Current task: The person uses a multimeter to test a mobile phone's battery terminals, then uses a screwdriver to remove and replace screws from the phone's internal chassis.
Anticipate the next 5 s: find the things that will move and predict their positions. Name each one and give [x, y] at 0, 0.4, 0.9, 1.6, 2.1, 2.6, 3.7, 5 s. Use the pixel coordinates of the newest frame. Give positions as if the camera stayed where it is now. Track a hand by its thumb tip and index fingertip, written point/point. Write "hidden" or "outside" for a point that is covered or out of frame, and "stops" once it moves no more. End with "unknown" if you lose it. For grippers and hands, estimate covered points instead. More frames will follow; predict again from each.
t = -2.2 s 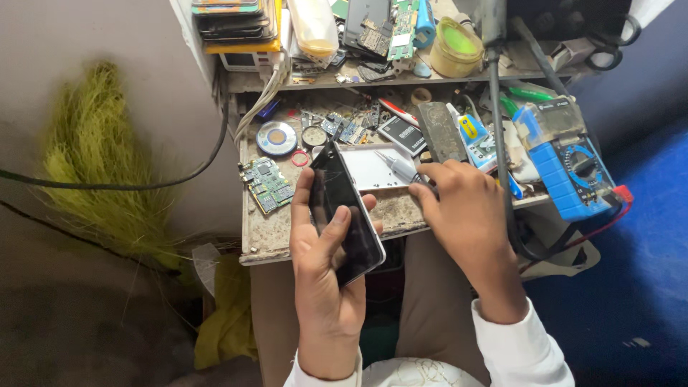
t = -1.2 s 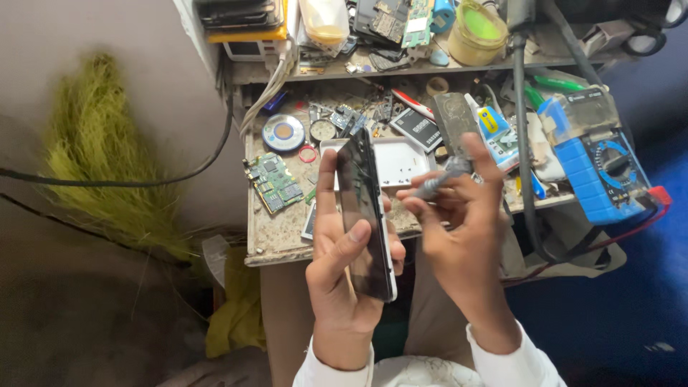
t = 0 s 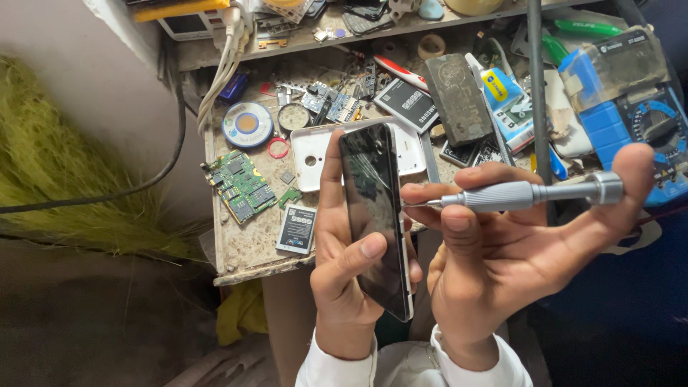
smartphone with cracked black screen and white chassis: [375, 219] [360, 208] [354, 202] [346, 201] [349, 200] [351, 197] [378, 220] [381, 221]
silver precision screwdriver: [516, 196] [494, 106] [515, 83] [454, 34] [459, 6] [518, 36] [526, 254] [533, 250]
left hand: [382, 238]/[339, 131] [357, 229]/[320, 136] [350, 226]/[315, 133] [337, 226]/[314, 136] [341, 224]/[311, 134] [347, 224]/[312, 132] [388, 244]/[349, 132] [390, 245]/[351, 126]
right hand: [448, 201]/[624, 165] [450, 121]/[575, 60] [475, 95]/[515, 38] [397, 95]/outside [413, 69]/outside [485, 55]/outside [490, 230]/[655, 273] [500, 231]/[687, 276]

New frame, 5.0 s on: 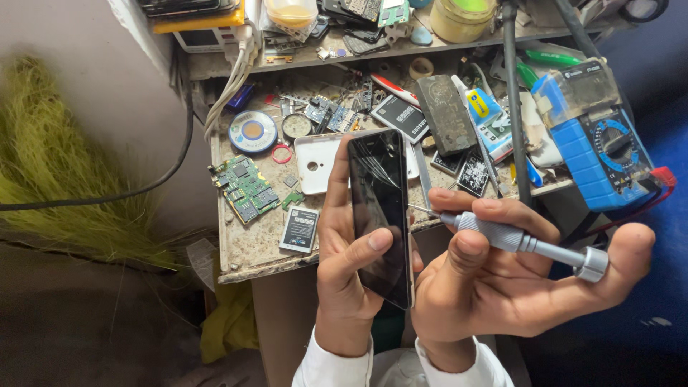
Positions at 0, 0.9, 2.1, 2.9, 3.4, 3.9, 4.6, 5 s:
smartphone with cracked black screen and white chassis: [381, 217] [379, 216] [384, 217] [386, 221] [391, 221] stops
silver precision screwdriver: [511, 238] [510, 233] [512, 236] [521, 233] [525, 228] [531, 226] [534, 224] [532, 220]
left hand: [390, 235]/[352, 136] [393, 234]/[353, 136] [391, 236]/[358, 136] [401, 241]/[355, 137] [410, 242]/[355, 136] [414, 242]/[353, 136] stops
right hand: [483, 221]/[632, 253] [470, 217]/[615, 235] [472, 222]/[623, 241] [488, 215]/[629, 225] [492, 213]/[626, 213] [493, 211]/[627, 206] [498, 212]/[626, 200] [498, 206]/[622, 193]

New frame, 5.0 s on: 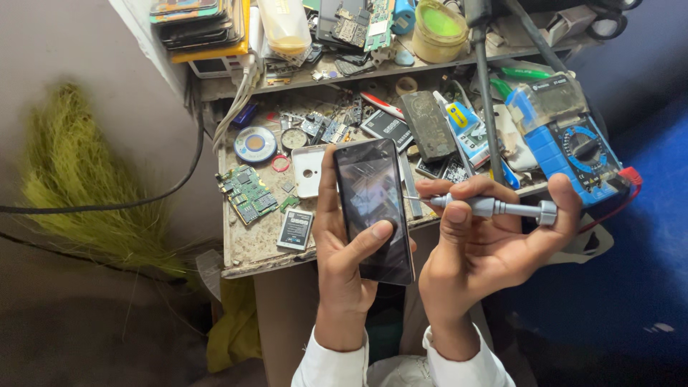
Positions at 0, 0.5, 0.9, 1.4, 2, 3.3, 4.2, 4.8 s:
smartphone with cracked black screen and white chassis: [373, 211] [374, 211] [368, 211] [358, 210] stops
silver precision screwdriver: [483, 206] [484, 199] [474, 197] [454, 186] [439, 179] [449, 179] stops
left hand: [388, 226]/[335, 144] [393, 226]/[338, 146] [389, 226]/[324, 150] [386, 223]/[306, 153] [382, 221]/[303, 152] [382, 220]/[328, 148] [383, 223]/[325, 149] [383, 221]/[320, 149]
right hand: [452, 195]/[555, 181] [454, 195]/[547, 175] [449, 194]/[531, 169] [439, 182]/[497, 149] [437, 173]/[475, 142] [449, 182]/[486, 143] [447, 184]/[485, 144] [442, 183]/[487, 145]

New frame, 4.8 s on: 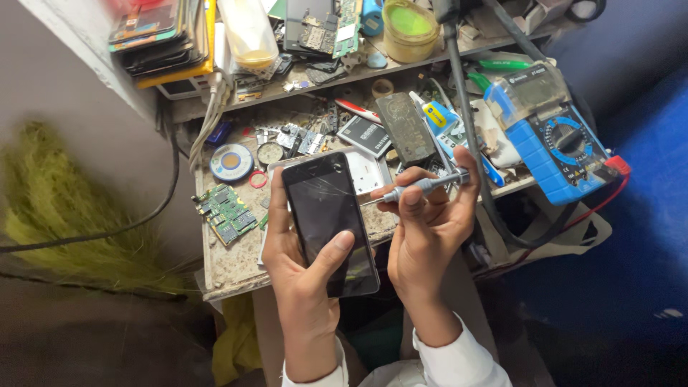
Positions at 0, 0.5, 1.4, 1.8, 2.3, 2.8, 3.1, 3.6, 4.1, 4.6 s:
smartphone with cracked black screen and white chassis: [330, 224] [323, 231] [295, 239] [290, 252] [260, 263] [228, 277] [235, 274] [242, 258] [254, 245] [276, 242]
silver precision screwdriver: [418, 188] [412, 192] [466, 172] [396, 179] [392, 190] [392, 201] [383, 189] [396, 170] [459, 160] [351, 240]
black Micromax phone battery: hidden hidden hidden hidden [268, 276] [243, 287] [247, 285] [253, 269] [263, 259] [285, 253]
left hand: [352, 237]/[286, 166] [344, 243]/[277, 172] [284, 249]/[259, 180] [245, 286]/[280, 186] [214, 296]/[264, 207] [189, 315]/[222, 206] [191, 311]/[222, 206] [204, 289]/[239, 193] [211, 268]/[237, 180] [211, 245]/[272, 177]
right hand: [410, 193]/[458, 148] [404, 198]/[454, 152] [478, 175]/[514, 144] [410, 192]/[406, 187] [397, 225]/[388, 198] [384, 218]/[390, 193] [375, 203]/[381, 180] [404, 174]/[404, 156] [471, 153]/[459, 130] [343, 267]/[323, 257]

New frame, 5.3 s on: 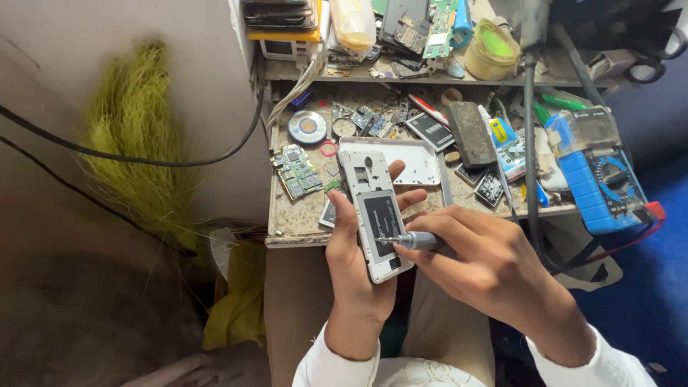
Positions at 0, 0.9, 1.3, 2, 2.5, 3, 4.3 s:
smartphone with cracked black screen and white chassis: [375, 214] [375, 225] [350, 229] [272, 257] [269, 259] [276, 250] [329, 211]
silver precision screwdriver: [417, 240] [423, 275] [592, 191] [363, 213] [362, 207] [505, 137] [456, 159]
black Micromax phone battery: [383, 224] [388, 221] [488, 148] [362, 165] [356, 169] [363, 161] [363, 161]
left hand: [325, 196]/[391, 167] [328, 202]/[398, 182] [296, 215]/[337, 176] [200, 270]/[238, 199] [195, 271]/[233, 201] [207, 259]/[248, 189] [278, 201]/[312, 154]
right hand: [414, 257]/[416, 247] [417, 262]/[420, 239] [527, 156]/[528, 159] [377, 195]/[364, 181] [383, 212]/[379, 205] [492, 159]/[498, 122] [446, 163]/[464, 150]

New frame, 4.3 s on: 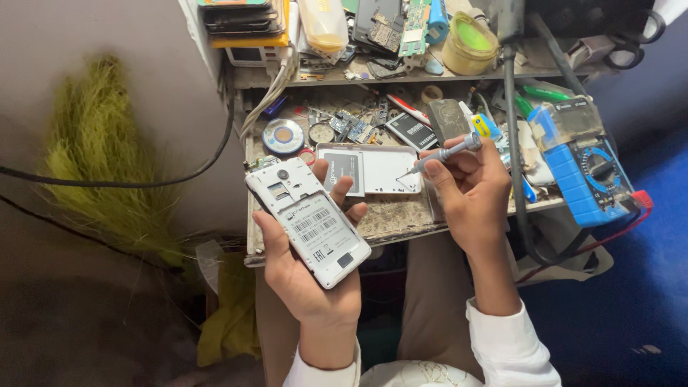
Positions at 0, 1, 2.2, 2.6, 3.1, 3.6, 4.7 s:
smartphone with cracked black screen and white chassis: [308, 221] [379, 231] [370, 227] [377, 231] [377, 230] [348, 222] [347, 223]
silver precision screwdriver: [441, 157] [445, 197] [465, 212] [477, 224] [495, 227] [468, 231] [452, 228]
left hand: [252, 216]/[287, 163] [396, 214]/[390, 195] [401, 229]/[389, 218] [415, 237]/[400, 227] [415, 236]/[404, 224] [390, 226]/[379, 220] [385, 230]/[375, 224]
right hand: [431, 162]/[448, 147] [459, 199]/[457, 187] [477, 214]/[483, 195] [493, 230]/[498, 207] [497, 233]/[516, 213] [462, 238]/[495, 218] [442, 234]/[477, 211]

